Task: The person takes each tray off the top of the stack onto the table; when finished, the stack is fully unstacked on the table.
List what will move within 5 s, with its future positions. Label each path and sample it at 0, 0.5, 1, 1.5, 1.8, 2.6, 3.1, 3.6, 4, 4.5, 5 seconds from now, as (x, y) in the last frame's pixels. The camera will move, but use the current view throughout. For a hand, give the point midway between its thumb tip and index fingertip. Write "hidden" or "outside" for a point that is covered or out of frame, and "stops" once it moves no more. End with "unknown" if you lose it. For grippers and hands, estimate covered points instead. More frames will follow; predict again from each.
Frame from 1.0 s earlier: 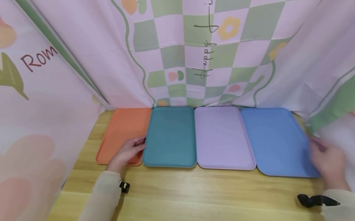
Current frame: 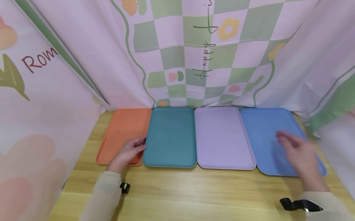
right hand: (286, 134) (270, 133) (255, 132) (245, 133) (240, 133) (225, 134) (218, 135) (211, 136) (206, 135) (202, 136) (203, 137)

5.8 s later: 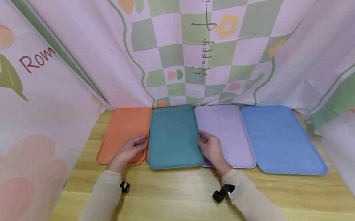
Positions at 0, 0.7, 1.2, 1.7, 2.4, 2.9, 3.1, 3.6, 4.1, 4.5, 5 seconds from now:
teal tray: (175, 136) (182, 138) (190, 141) (196, 146) (200, 160) (201, 171) (200, 176) (199, 186) (198, 193) (197, 197) (197, 198)
right hand: (206, 135) (213, 133) (221, 130) (227, 128) (228, 136) (226, 143) (224, 146) (219, 154) (215, 161) (212, 164) (213, 167)

